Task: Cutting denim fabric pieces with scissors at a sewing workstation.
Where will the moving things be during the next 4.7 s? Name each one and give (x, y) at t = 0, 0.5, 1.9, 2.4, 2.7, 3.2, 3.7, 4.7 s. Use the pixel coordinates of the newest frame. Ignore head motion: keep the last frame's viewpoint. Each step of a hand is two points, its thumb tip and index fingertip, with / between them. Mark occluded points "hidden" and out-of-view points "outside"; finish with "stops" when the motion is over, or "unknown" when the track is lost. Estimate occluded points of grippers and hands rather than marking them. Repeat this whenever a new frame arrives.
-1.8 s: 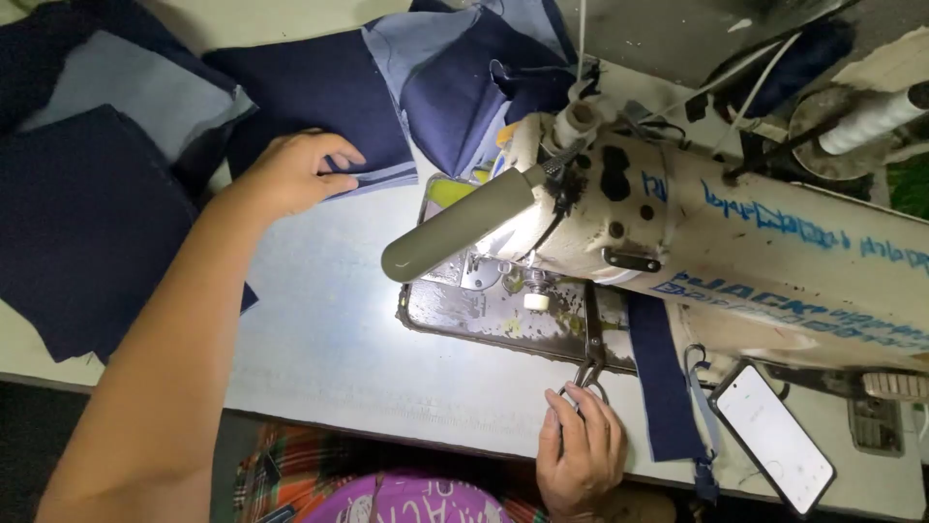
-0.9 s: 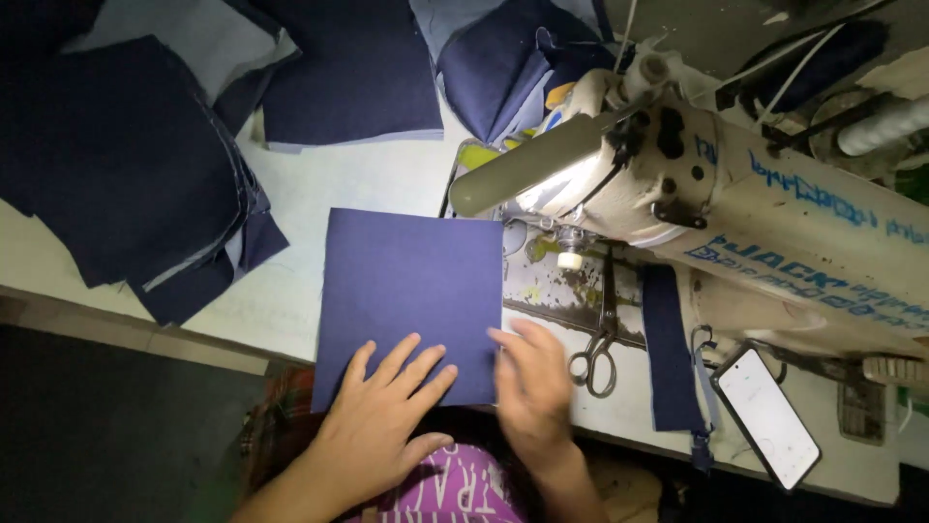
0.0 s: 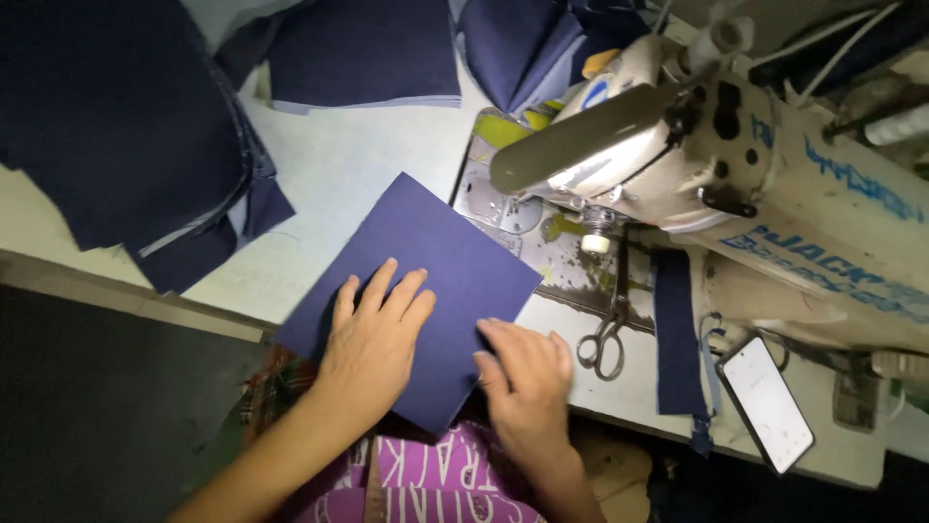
metal scissors: (613, 315) (613, 315) (506, 448) (504, 433) (504, 417) (507, 407) (512, 398) (517, 378)
large navy denim square: (409, 298) (407, 277) (397, 290) (400, 297) (405, 309) (408, 317) (416, 328) (411, 345)
left hand: (409, 322)/(429, 299) (390, 283)/(415, 297) (439, 385)/(473, 369) (440, 395)/(474, 380) (440, 409)/(476, 394) (442, 418)/(479, 400) (442, 429)/(483, 418) (431, 454)/(471, 447)
right hand: (479, 355)/(481, 327) (601, 373)/(618, 353) (493, 496)/(513, 516) (492, 483)/(507, 500) (489, 469)/(496, 466) (491, 439)/(492, 458) (502, 428)/(496, 446) (512, 406)/(507, 432)

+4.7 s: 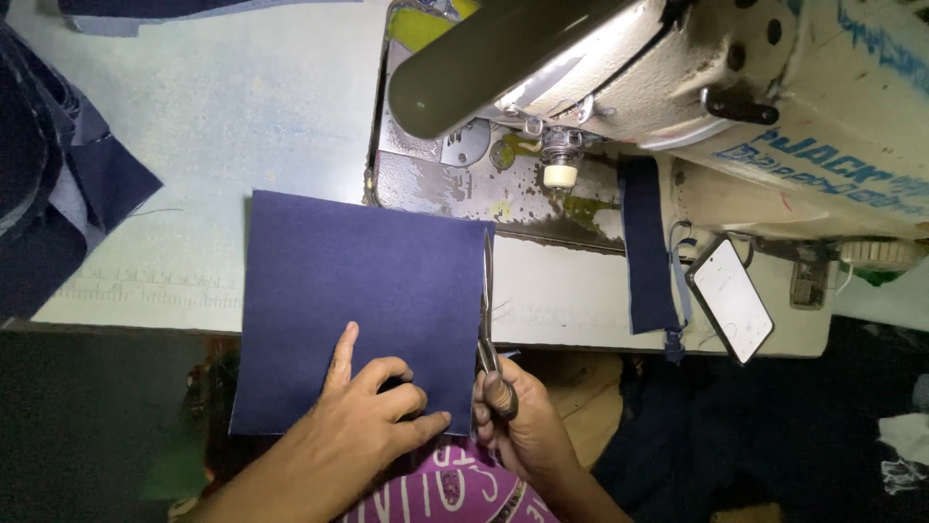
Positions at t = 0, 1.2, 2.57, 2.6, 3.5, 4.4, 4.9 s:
metal scissors: (488, 334) (624, 264) (616, 263) stops
large navy denim square: (363, 317) (372, 260) (363, 279) stops
thin light blue denim scrap: (507, 354) (604, 259) hidden hidden hidden hidden hidden
left hand: (404, 439)/(447, 424) (379, 290)/(374, 214) outside outside outside/(24, 66) outside/(63, 114) (55, 141)/(26, 110)
right hand: (486, 368)/(484, 395) (610, 307)/(616, 311) (473, 267)/(474, 257) (474, 267)/(475, 257) (471, 262)/(472, 254) (469, 270)/(468, 264) (470, 280)/(467, 271)

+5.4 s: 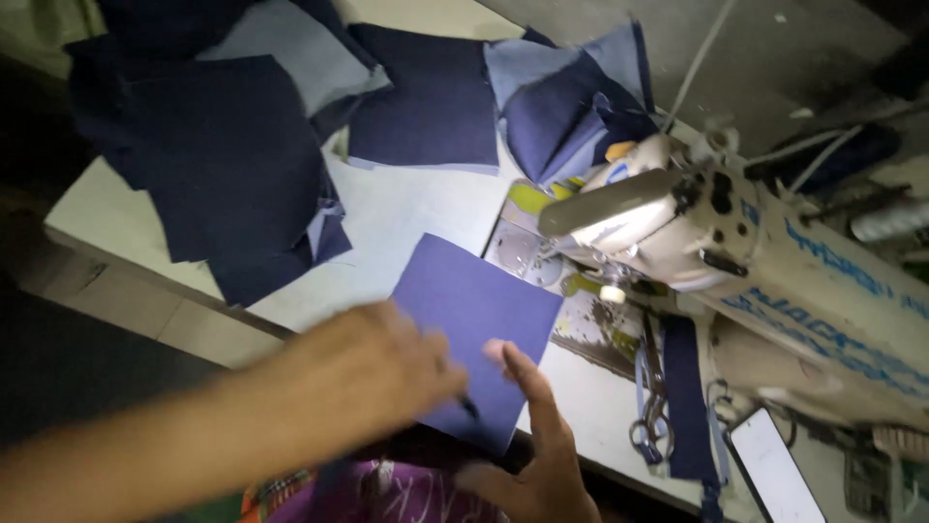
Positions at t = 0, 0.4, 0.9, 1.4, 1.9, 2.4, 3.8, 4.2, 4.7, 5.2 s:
metal scissors: (655, 395) (655, 395) (655, 395) (655, 395) (661, 378) (659, 408) (511, 451) (513, 457) (516, 436) (520, 423)
large navy denim square: (467, 334) (467, 334) (467, 334) (453, 387) (507, 372) (515, 312) (488, 328) (489, 328) (493, 341) (492, 351)
smaller navy denim panel: (399, 414) (461, 400) (473, 310) (474, 306) (444, 340) (443, 299) (446, 319) (446, 320) (454, 330) (456, 341)
left hand: (429, 387)/(442, 391) (405, 377)/(404, 376) (430, 271)/(418, 232) (480, 330)/(486, 338) (459, 353)/(454, 310) (430, 241)/(433, 226) (423, 399)/(478, 383) (425, 405)/(481, 384) (423, 413)/(484, 396) (418, 418)/(486, 406)
right hand: (459, 471)/(510, 350) (557, 395)/(555, 383) (553, 322)/(580, 310) (541, 319)/(570, 309) (647, 422)/(662, 404) (657, 456)/(678, 438) (497, 504)/(506, 516) (495, 509)/outside (499, 487)/(497, 503) (505, 468)/(507, 486)

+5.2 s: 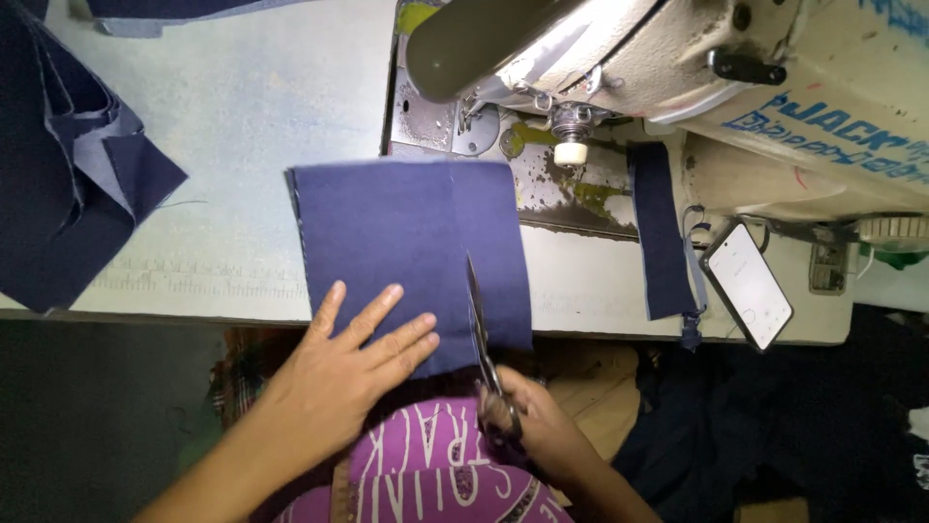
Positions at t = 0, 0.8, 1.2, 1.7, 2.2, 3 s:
metal scissors: (483, 353) (479, 338) (480, 319) (482, 306) (481, 292) (496, 279)
large navy denim square: (431, 269) (428, 279) (431, 287) (432, 295) (426, 292) (391, 314)
smaller navy denim panel: (382, 270) (382, 278) (386, 288) (389, 293) (391, 293) (370, 312)
left hand: (363, 374)/(439, 340) (415, 284)/(405, 211) (418, 304)/(412, 229) (420, 319)/(417, 244) (414, 314)/(413, 245) (375, 274)/(340, 267)
right hand: (479, 397)/(486, 407) (469, 377)/(480, 392) (481, 355)/(471, 380) (484, 337)/(475, 364) (485, 323)/(479, 354) (506, 297)/(499, 326)

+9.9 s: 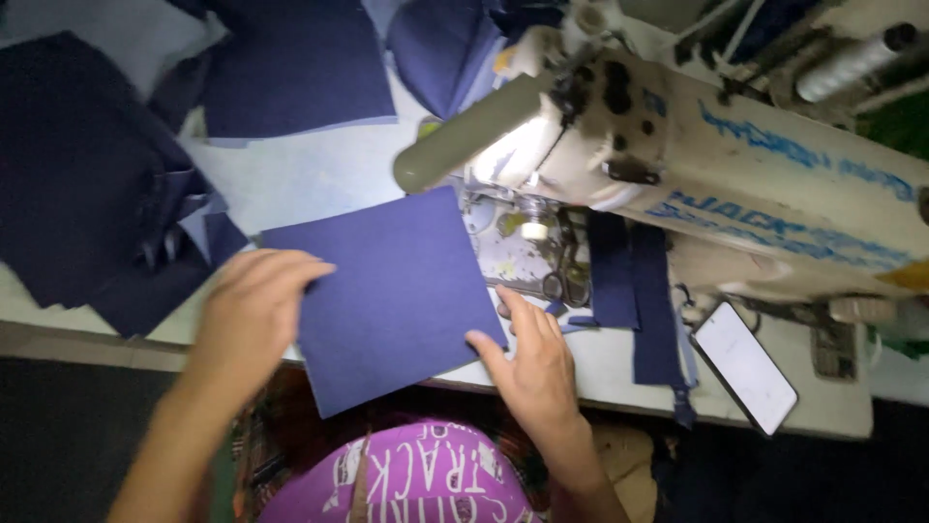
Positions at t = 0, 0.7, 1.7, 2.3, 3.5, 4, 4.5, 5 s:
metal scissors: (563, 264) (566, 270) (570, 301) stops
large navy denim square: (388, 293) (367, 287) (267, 320) stops
smaller navy denim panel: hidden hidden hidden hidden hidden (103, 254) (89, 230) (386, 312)
left hand: (292, 285)/(328, 269) (400, 330)/(421, 280) (145, 220)/(141, 182) (125, 277)/(115, 228) (138, 265)/(104, 233) (122, 259)/(96, 232) (73, 223)/(77, 213) (384, 352)/(382, 328)
right hand: (471, 338)/(501, 292) (558, 307)/(559, 281) (564, 356)/(571, 352) (563, 345)/(573, 349) (562, 356)/(568, 345) (557, 353)/(563, 349) (561, 358)/(562, 347) (447, 363)/(458, 318)

